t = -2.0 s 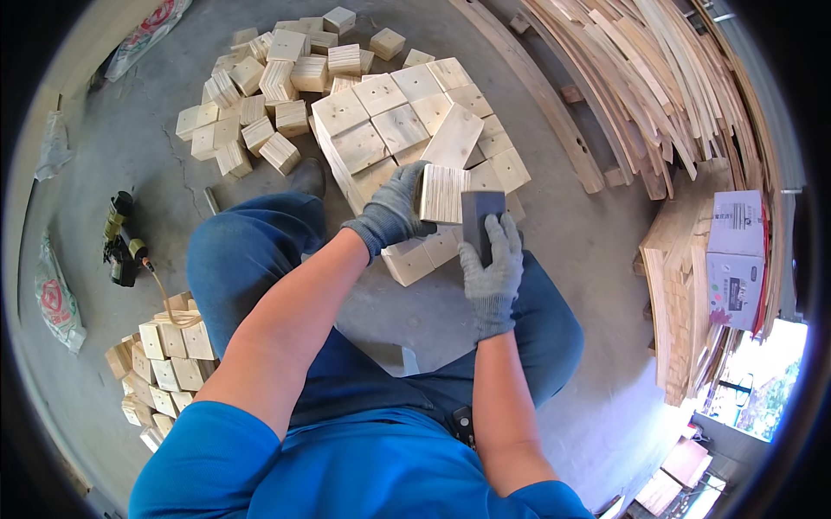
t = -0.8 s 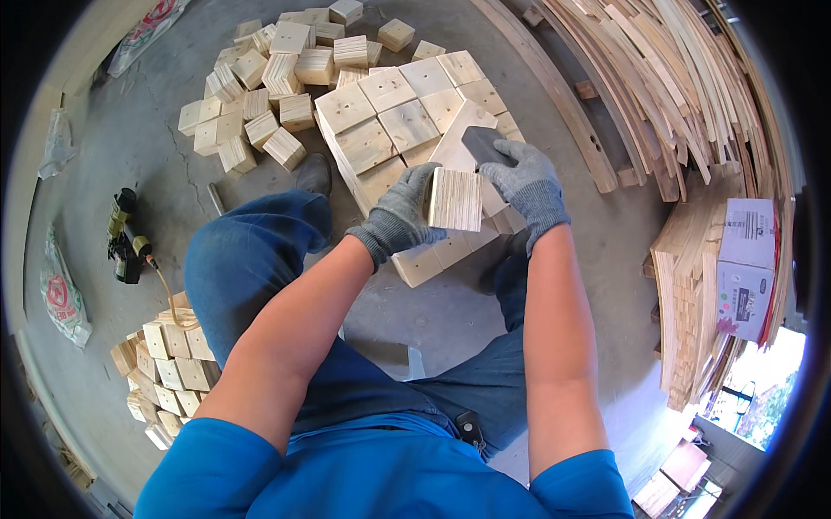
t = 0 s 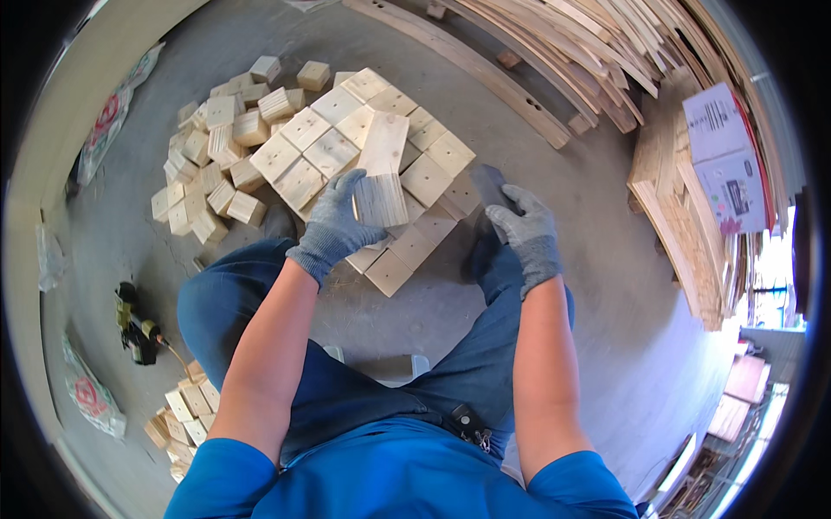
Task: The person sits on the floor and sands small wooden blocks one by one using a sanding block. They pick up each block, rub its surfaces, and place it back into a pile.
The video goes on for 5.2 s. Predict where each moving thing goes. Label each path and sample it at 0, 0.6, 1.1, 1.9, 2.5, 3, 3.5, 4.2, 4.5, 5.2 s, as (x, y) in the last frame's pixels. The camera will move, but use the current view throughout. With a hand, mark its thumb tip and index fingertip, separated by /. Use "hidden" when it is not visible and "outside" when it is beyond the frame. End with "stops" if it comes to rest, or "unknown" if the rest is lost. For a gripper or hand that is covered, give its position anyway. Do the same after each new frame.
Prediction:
dark sanding block: (492, 189) (426, 180) (444, 174) (442, 176) (449, 185) (445, 187) (421, 205) (395, 155) (404, 224) (399, 199)
wooden cube with drilled hole: (380, 201) (374, 207) (377, 205) (375, 206) (368, 224) (373, 201) (375, 198) (380, 198) (383, 194) (381, 200)
left hand: (380, 236)/(360, 174) (358, 238)/(367, 180) (358, 239)/(367, 184) (365, 242)/(365, 190) (355, 253)/(355, 184) (372, 239)/(345, 168) (382, 237)/(345, 175) (385, 234)/(357, 176) stops
right hand: (490, 212)/(504, 191) (433, 221)/(437, 180) (446, 208)/(455, 176) (443, 206)/(454, 176) (448, 213)/(462, 184) (446, 212)/(459, 184) (418, 239)/(429, 201) (389, 185)/(394, 151) (397, 257)/(400, 222) (396, 232)/(400, 195)

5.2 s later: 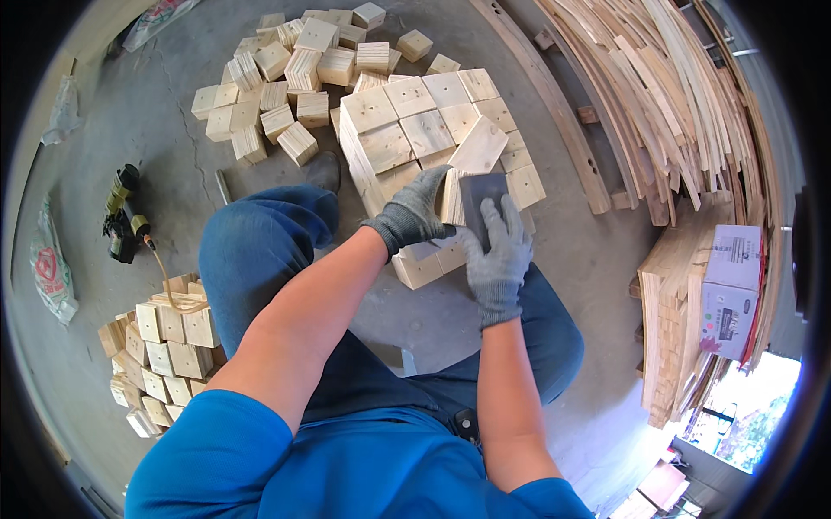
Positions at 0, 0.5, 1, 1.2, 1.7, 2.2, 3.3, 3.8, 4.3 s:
dark sanding block: (484, 208) (484, 180) (449, 200) (472, 208) (453, 181) (486, 197) (477, 200) (474, 154) (475, 227)
wooden cube with drilled hole: (457, 197) (460, 198) (468, 184) (464, 190) (463, 194) (461, 197) (450, 198) (452, 197) (467, 191)
right hand: (467, 236)/(487, 205) (482, 219)/(485, 183) (467, 229)/(460, 217) (494, 241)/(477, 224) (461, 213)/(454, 195) (498, 245)/(497, 211) (461, 234)/(482, 198) (463, 181)/(479, 148) (459, 263)/(478, 227)

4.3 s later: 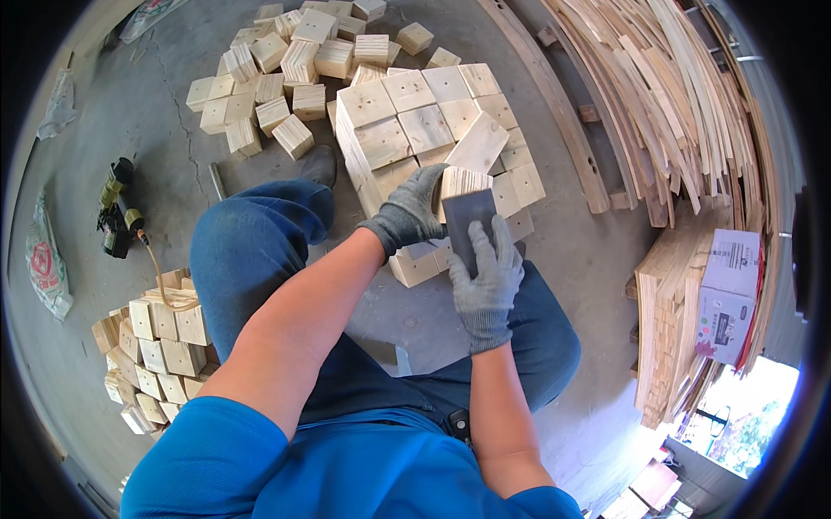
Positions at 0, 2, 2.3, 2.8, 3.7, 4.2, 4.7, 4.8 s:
dark sanding block: (471, 226) (584, 242) (573, 246) (571, 245) (567, 246) (521, 230) (486, 182) (492, 158)
wooden cube with drilled hole: (464, 188) (456, 192) (450, 188) (462, 165) (457, 191) stops
left hand: (455, 228)/(448, 167) (445, 229)/(434, 153) (437, 220)/(437, 147) (444, 192)/(463, 134) (433, 224)/(444, 162) (441, 224)/(434, 152) (446, 226)/(442, 160) (448, 226)/(442, 160)
right hand: (454, 263)/(475, 227) (573, 254)/(590, 241) (562, 261)/(580, 249) (558, 263)/(579, 250) (557, 262)/(579, 250) (507, 256)/(534, 232) (473, 214)/(490, 184) (479, 190)/(494, 161)

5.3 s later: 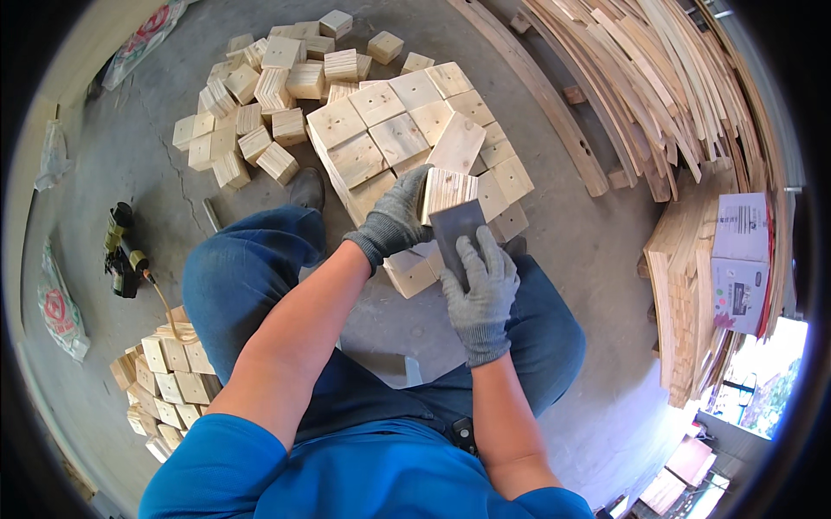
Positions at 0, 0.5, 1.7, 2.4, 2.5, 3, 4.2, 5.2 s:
dark sanding block: (460, 236) (450, 151) (464, 211) (475, 161) (474, 174) (470, 219) (582, 254) (587, 261)
wooden cube with drilled hole: (448, 192) (434, 196) (435, 195) (444, 197) (442, 197) (444, 195) (432, 203) (452, 273)
left hand: (442, 230)/(427, 168) (441, 230)/(425, 166) (441, 231)/(427, 169) (436, 233)/(425, 168) (437, 234)/(425, 169) (438, 234)/(424, 169) (435, 239)/(433, 187) (446, 259)/(454, 275)
right hand: (447, 273)/(462, 238) (446, 186)/(457, 153) (452, 246)/(468, 211) (467, 194)/(481, 162) (464, 209)/(479, 175) (457, 254)/(473, 218) (579, 267)/(593, 255) (578, 275)/(594, 262)

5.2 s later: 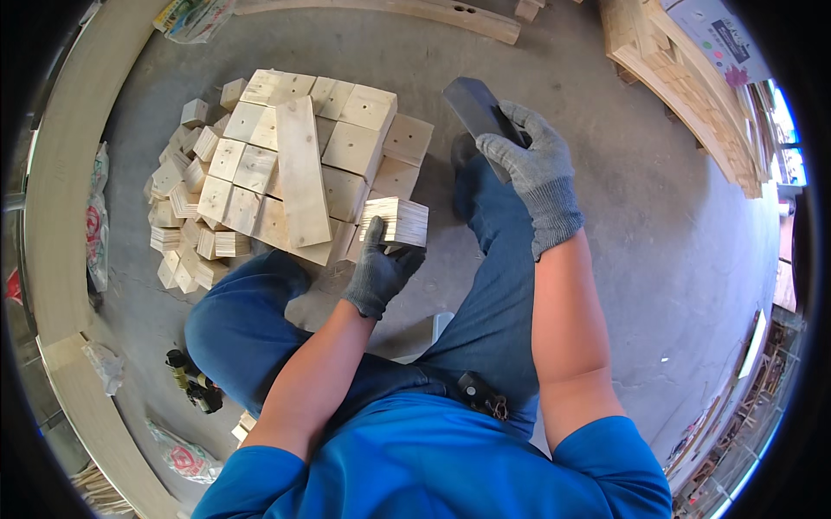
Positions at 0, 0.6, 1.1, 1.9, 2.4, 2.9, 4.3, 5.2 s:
dark sanding block: (483, 118) (486, 122) (492, 125) (490, 130) (489, 129) (488, 130) (486, 116) (508, 80)
wooden cube with drilled hole: (395, 224) (406, 195) (408, 188) (406, 168) (400, 164) (397, 167) stops
left hand: (373, 219)/(403, 223) (382, 187)/(402, 197) (379, 185)/(411, 195) (429, 226)/(418, 195) (421, 192)/(436, 168) (410, 197)/(427, 164) (408, 297)/(406, 269) (307, 264)/(296, 237)
right hand: (478, 142)/(501, 110) (483, 148)/(504, 115) (487, 155)/(508, 118) (486, 162)/(506, 121) (486, 166)/(507, 125) (485, 172)/(507, 128) (490, 129)/(506, 104) (546, 93)/(507, 75)

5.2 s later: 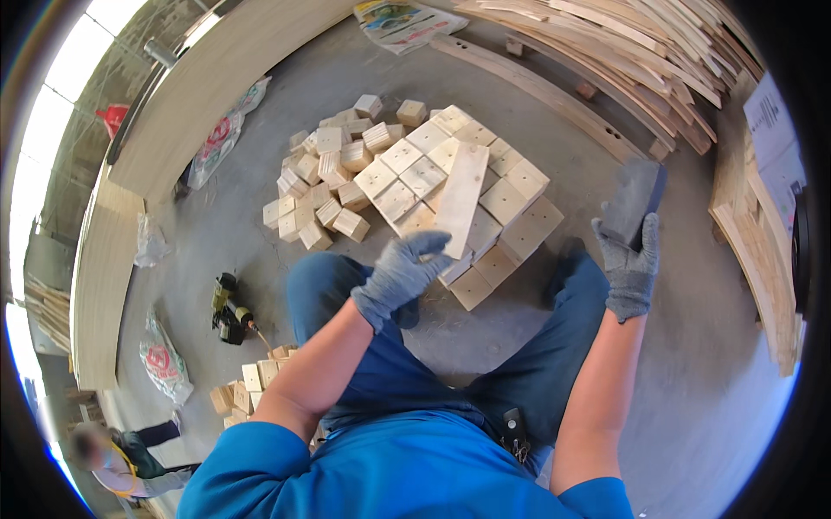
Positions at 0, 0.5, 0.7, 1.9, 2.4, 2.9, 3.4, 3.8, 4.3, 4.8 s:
dark sanding block: (634, 202) (626, 201) (627, 202) (610, 209) (590, 200) (601, 211) (601, 207) (594, 205) (590, 205) (581, 202)
striped wooden cube: (351, 224) (351, 224) (351, 224) (358, 247) (317, 219) (411, 193) (443, 221) stops
left hand: (447, 262)/(447, 240) (316, 210)/(313, 207) (334, 227)/(323, 223) (358, 257)/(341, 236) (311, 228)/(295, 201) (397, 213)/(400, 162) (424, 234)/(443, 190) (417, 235)/(438, 190) (423, 237)/(442, 194) (437, 257)/(406, 203)
right hand: (654, 220)/(634, 200) (644, 211)/(630, 199) (643, 211)/(629, 201) (621, 218)/(617, 214) (590, 204)/(588, 196) (602, 216)/(600, 207) (599, 210)/(599, 203) (592, 210)/(593, 202) (587, 209)/(591, 202) (575, 209)/(584, 200)

